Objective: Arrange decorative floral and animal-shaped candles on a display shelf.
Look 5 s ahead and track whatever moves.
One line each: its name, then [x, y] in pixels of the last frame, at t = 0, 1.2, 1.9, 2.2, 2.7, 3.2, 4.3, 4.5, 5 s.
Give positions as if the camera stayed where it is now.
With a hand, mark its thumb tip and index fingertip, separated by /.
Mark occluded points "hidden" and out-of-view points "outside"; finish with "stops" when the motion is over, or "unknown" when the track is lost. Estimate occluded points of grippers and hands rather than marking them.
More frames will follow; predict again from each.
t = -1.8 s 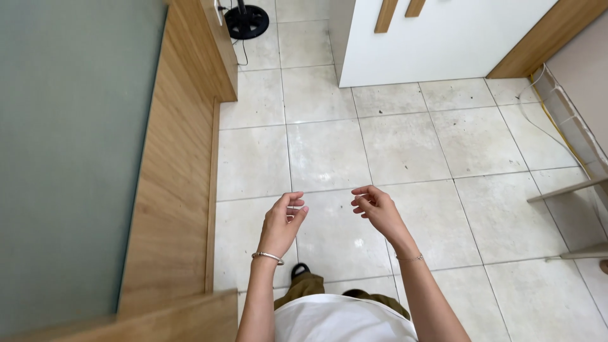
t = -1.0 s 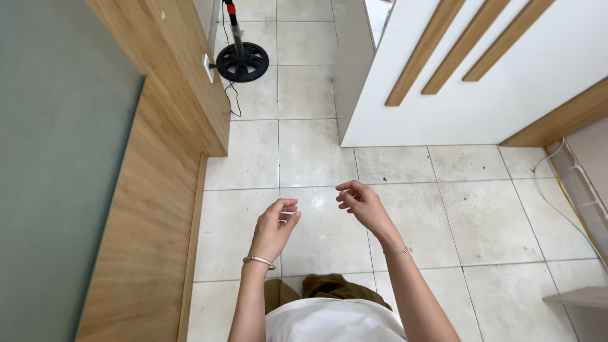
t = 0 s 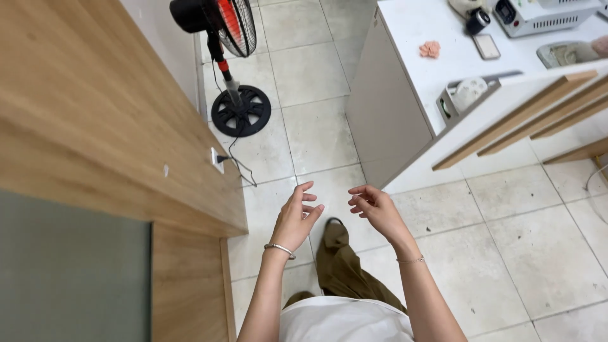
left hand: [322, 207]/[310, 184] outside outside outside outside outside outside outside outside
right hand: [357, 196]/[351, 194] outside outside outside outside outside outside outside outside

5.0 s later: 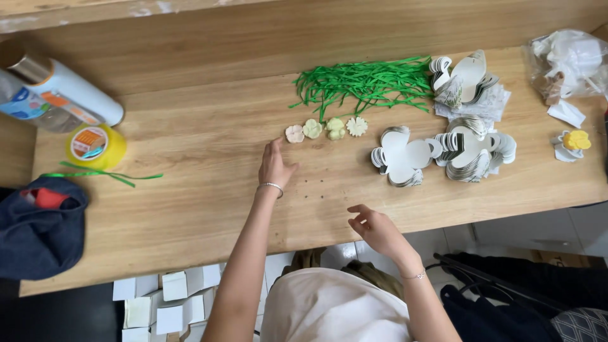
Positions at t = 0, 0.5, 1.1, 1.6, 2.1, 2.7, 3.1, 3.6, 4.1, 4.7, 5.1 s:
pale pink flower candle: [295, 134] [295, 136] [311, 138] [355, 141] [328, 201] outside outside outside outside outside outside
left hand: [298, 164]/[281, 138] [299, 152]/[287, 123] [322, 146]/[298, 133] [368, 156]/[341, 126] [347, 197]/[311, 189] outside outside outside outside outside outside
right hand: [351, 222]/[350, 210] [360, 208]/[359, 197] [363, 174]/[355, 169] [368, 130]/[340, 130] [331, 173]/[314, 182] outside outside outside outside outside outside

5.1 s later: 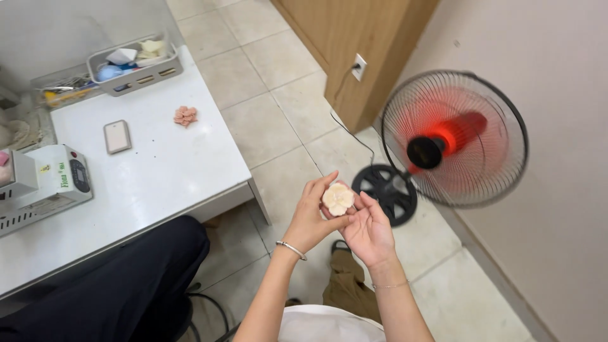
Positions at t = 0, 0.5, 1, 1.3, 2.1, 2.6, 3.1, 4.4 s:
pale pink flower candle: [338, 199] [344, 85] [302, 18] outside outside outside outside outside
left hand: [352, 219]/[336, 172] [364, 89]/[338, 64] [319, 16]/[299, 2] outside outside outside outside outside
right hand: [364, 194]/[340, 186] [360, 73]/[338, 81] [315, 11]/[298, 18] outside outside outside outside outside

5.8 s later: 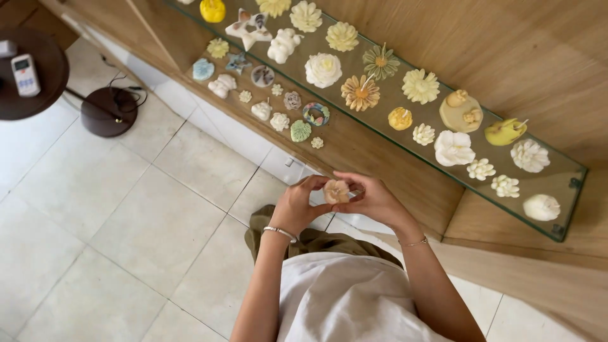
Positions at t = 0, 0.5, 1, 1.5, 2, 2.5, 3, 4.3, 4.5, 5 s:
pale pink flower candle: [336, 192] [343, 141] [339, 131] [340, 130] [340, 130] [340, 130] hidden hidden hidden hidden
left hand: [334, 207]/[327, 180] [277, 169]/[277, 146] [250, 167]/[252, 149] [249, 166]/[256, 149] [304, 207]/[314, 197] outside outside outside outside outside
right hand: [336, 209]/[333, 176] [331, 149]/[346, 135] [329, 140]/[345, 126] [336, 144]/[358, 132] [352, 237]/[364, 232] outside outside outside outside outside

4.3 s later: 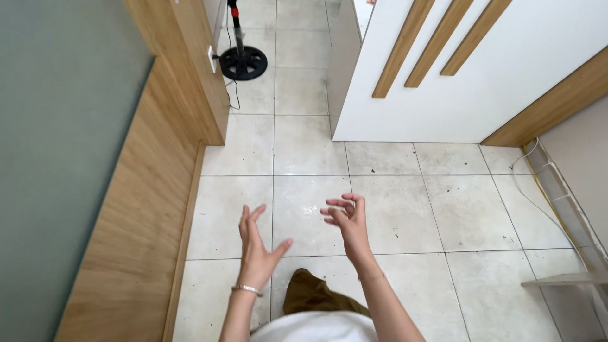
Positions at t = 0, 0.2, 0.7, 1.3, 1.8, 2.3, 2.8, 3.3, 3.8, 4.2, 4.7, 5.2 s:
left hand: [291, 240]/[262, 205] [286, 176]/[275, 173] [264, 82]/[257, 50] [273, 9]/outside outside outside outside outside outside outside outside outside
right hand: [334, 209]/[343, 195] [336, 158]/[339, 160] [315, 64]/[327, 57] outside/[321, 4] outside outside outside outside outside outside outside outside

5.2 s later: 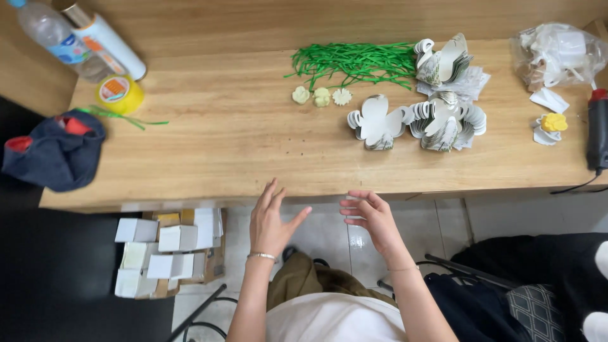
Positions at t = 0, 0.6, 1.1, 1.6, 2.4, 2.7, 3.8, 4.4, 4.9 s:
pale yellow bear candle: [322, 96] [322, 96] [322, 103] [326, 84] [338, 66] [344, 59] [338, 50] [342, 46] [354, 54]
left hand: [309, 211]/[284, 190] [314, 122]/[305, 88] [323, 116]/[319, 90] [330, 98]/[324, 70] [346, 80]/[323, 34] [347, 74]/[330, 29] [334, 58]/[334, 52] [352, 59]/[331, 27] [362, 73]/[345, 33]
right hand: [359, 200]/[350, 194] [357, 146]/[350, 143] [355, 137]/[349, 135] [353, 125]/[345, 124] [364, 65]/[337, 59] [374, 53]/[349, 46] [372, 45]/[348, 39] [378, 52]/[346, 45] [383, 57]/[356, 47]

